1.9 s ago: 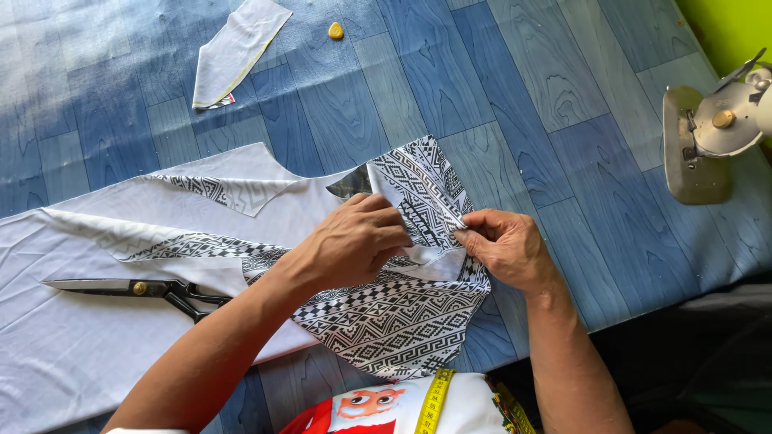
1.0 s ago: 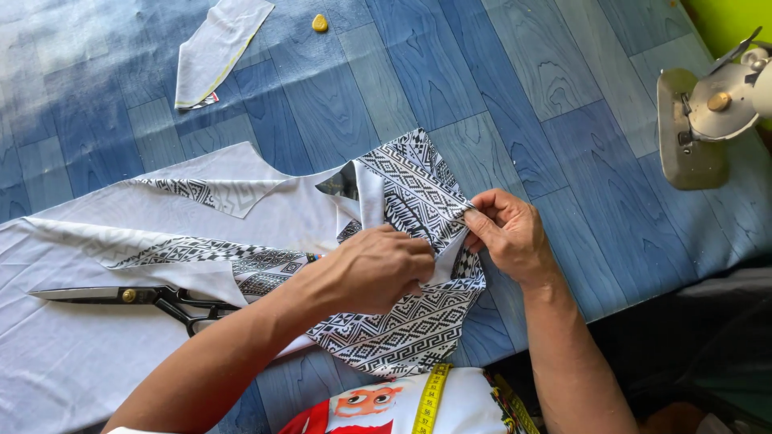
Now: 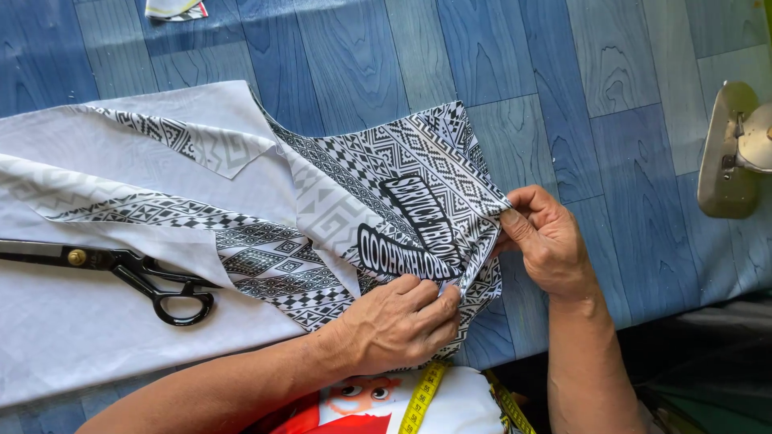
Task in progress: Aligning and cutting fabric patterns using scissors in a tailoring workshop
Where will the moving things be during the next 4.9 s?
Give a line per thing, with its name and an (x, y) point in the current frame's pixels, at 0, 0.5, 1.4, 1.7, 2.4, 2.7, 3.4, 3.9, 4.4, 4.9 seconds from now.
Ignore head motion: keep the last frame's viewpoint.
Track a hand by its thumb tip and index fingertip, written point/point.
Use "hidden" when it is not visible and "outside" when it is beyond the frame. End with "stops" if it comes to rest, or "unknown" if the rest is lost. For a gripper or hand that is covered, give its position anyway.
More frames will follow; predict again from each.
white and black patterned shirt fabric: (265, 223) (270, 219) (276, 216) (277, 218) (282, 216) (276, 219) (238, 229) (240, 220) (192, 240) (152, 238)
left hand: (453, 314)/(448, 313) (457, 326)/(446, 330) (462, 313)/(454, 318) (461, 311)/(450, 322) (456, 287)/(446, 294) (429, 308)/(433, 272) (427, 249)/(418, 250) (408, 196)/(407, 190) (343, 251)/(354, 258) (289, 204)/(312, 204)
right hand: (502, 212)/(500, 209) (510, 215)/(507, 215) (507, 221)/(505, 219) (483, 257)/(499, 221) (508, 256)/(508, 244) (509, 254)/(503, 245) (488, 200)/(488, 186) (479, 216)/(477, 198) (451, 178)/(447, 170) (351, 214)/(368, 207)

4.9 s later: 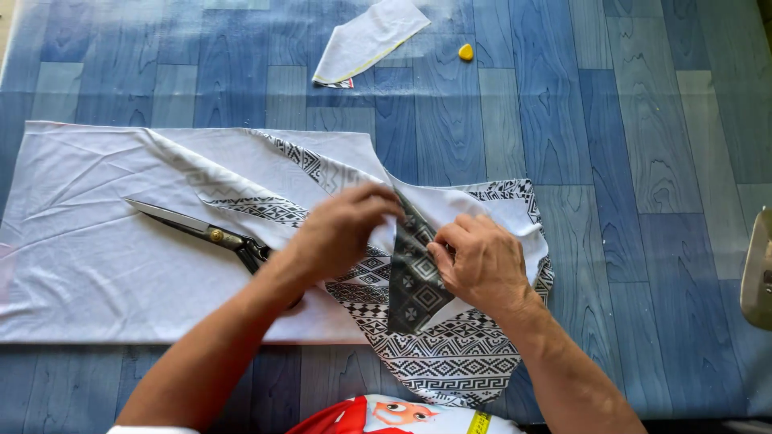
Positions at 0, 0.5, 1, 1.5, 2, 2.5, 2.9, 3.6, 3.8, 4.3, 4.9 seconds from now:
white and black patterned shirt fabric: (280, 229) (320, 239) (270, 231) (278, 230) (284, 231) (297, 236) (299, 234) (318, 240) (326, 240) (359, 232) (339, 243)
left hand: (387, 225)/(405, 228) (309, 210)/(315, 216) (249, 282)/(277, 277) (253, 296)/(253, 301) (252, 301)/(266, 301) (253, 298)/(265, 296) (338, 149)/(349, 126) (423, 277)/(436, 260) (424, 272)/(426, 275) (435, 312)/(434, 310) (429, 303)/(442, 289)
right hand: (426, 246)/(440, 243) (399, 319)/(412, 320) (386, 344)/(394, 345) (389, 347)/(395, 340) (507, 233)/(505, 214) (499, 227)/(512, 195) (518, 239)/(515, 216) (499, 318)/(505, 283) (513, 322)/(520, 291) (558, 404)/(549, 391) (527, 219)/(527, 201)

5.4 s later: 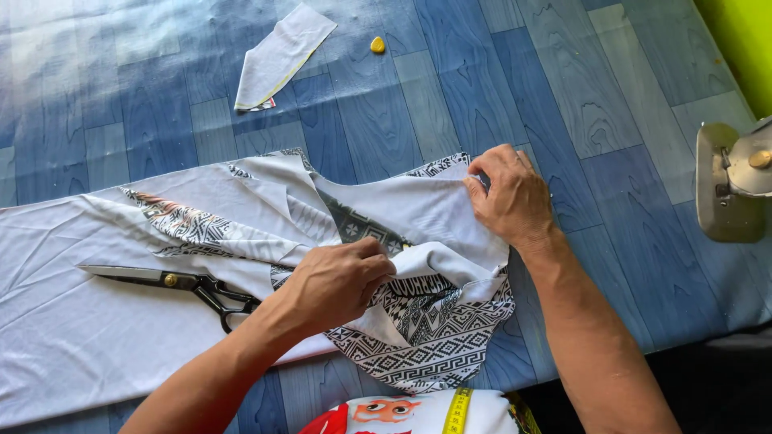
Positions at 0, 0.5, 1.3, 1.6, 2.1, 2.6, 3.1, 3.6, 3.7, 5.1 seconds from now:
white and black patterned shirt fabric: (283, 247) (329, 288) (304, 265) (305, 265) (314, 297) (333, 280) (284, 252) (284, 257) (317, 283) (285, 288)
left hand: (386, 278)/(382, 281) (421, 212)/(431, 208) (388, 348)/(383, 353) (394, 358)/(385, 365) (453, 202)/(454, 217) (461, 165)/(478, 163) (395, 288)/(405, 258) (425, 269)/(422, 263) (428, 231)/(424, 233) (505, 276)/(500, 273)
right hand: (467, 181)/(471, 175) (490, 189)/(486, 176) (503, 263)/(487, 251) (503, 319)/(489, 301) (467, 333)/(465, 329) (463, 315)/(458, 301) (481, 261)/(482, 261) (489, 245)/(494, 245) (489, 244)/(494, 245) (473, 365)/(486, 351)

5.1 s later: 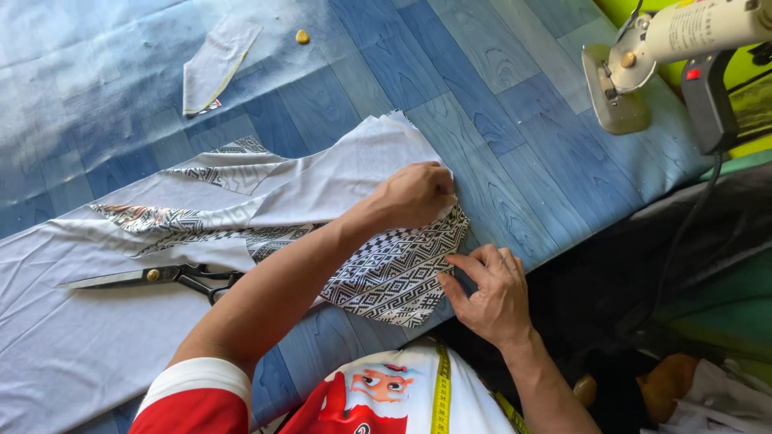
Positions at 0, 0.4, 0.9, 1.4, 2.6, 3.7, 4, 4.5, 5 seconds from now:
white and black patterned shirt fabric: (259, 247) (281, 262) (265, 262) (219, 253) (216, 259) (220, 253) (274, 219) (280, 201) (272, 208)
black-handled tailor's scissors: (156, 275) (156, 275) (156, 275) (156, 275) (131, 271) (53, 345) stops
left hand: (452, 196)/(448, 197) (360, 160)/(357, 164) (329, 140)/(327, 143) (76, 204)/(72, 209) (125, 281)/(123, 260) (383, 313)/(385, 260) (353, 282)/(395, 250) (385, 251)/(401, 236) (424, 277)/(424, 268)
right hand: (439, 272)/(448, 257) (433, 281)/(445, 262) (413, 326)/(419, 319) (427, 325)/(431, 323) (443, 268)/(435, 261) (420, 281)/(418, 274) (432, 267)/(412, 224) (472, 196)/(450, 196) (444, 205)/(426, 175)

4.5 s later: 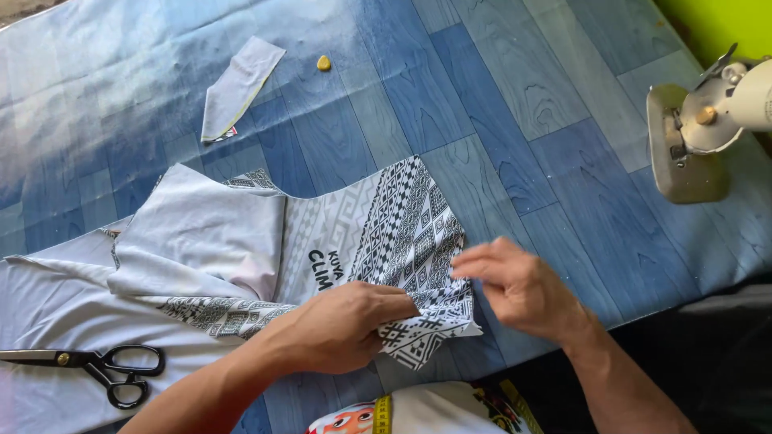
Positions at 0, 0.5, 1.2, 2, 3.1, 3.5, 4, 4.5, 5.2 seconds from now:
white and black patterned shirt fabric: (259, 271) (254, 272) (218, 283) (259, 304) (237, 330) (245, 316) (301, 288) (304, 274) (257, 293)
left hand: (364, 336)/(381, 325) (406, 367)/(407, 357) (389, 223)/(399, 184) (401, 368)/(403, 368) (379, 379)/(381, 385) (382, 276)/(391, 273) (368, 160)/(370, 155) (395, 176)/(392, 173) (224, 259)/(220, 252)
right hand: (477, 273)/(452, 271) (444, 279)/(430, 241) (442, 383)/(421, 333) (437, 380)/(437, 356) (437, 387)/(441, 380) (449, 293)/(446, 287) (462, 283)/(457, 265) (451, 292)/(451, 260) (419, 234)/(420, 231)

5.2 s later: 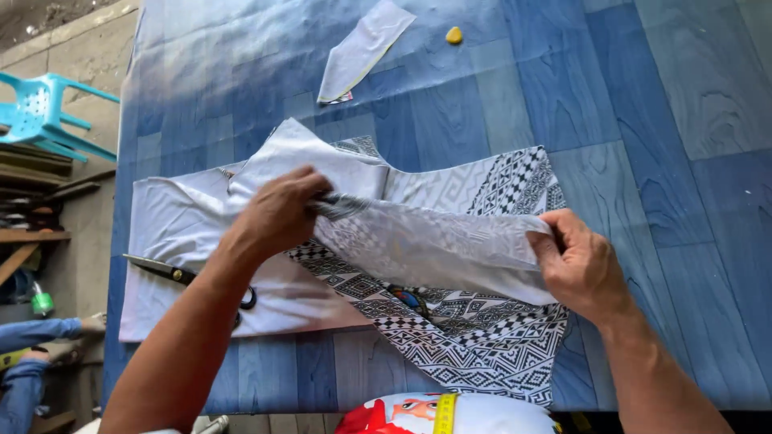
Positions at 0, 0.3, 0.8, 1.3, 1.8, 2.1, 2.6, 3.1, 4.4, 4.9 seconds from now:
white and black patterned shirt fabric: (350, 253) (347, 247) (398, 266) (391, 250) (418, 250) (413, 249) (421, 255) (424, 261) (372, 257) (367, 266)
left hand: (323, 213)/(320, 204) (342, 191)/(344, 180) (544, 245)/(539, 237) (514, 160)/(510, 152) (520, 166)/(518, 162) (505, 164)/(508, 158) (519, 156)/(519, 147) (525, 154)/(524, 151) (452, 388)/(459, 380) (450, 388)/(443, 387)
right hand: (531, 232)/(532, 229) (531, 229)/(537, 226) (545, 291)/(547, 234) (567, 299)/(567, 289) (575, 301)/(570, 291) (579, 306)/(571, 302) (579, 306)/(569, 298) (584, 310)/(572, 305) (570, 314)/(559, 311) (545, 394)/(543, 388)

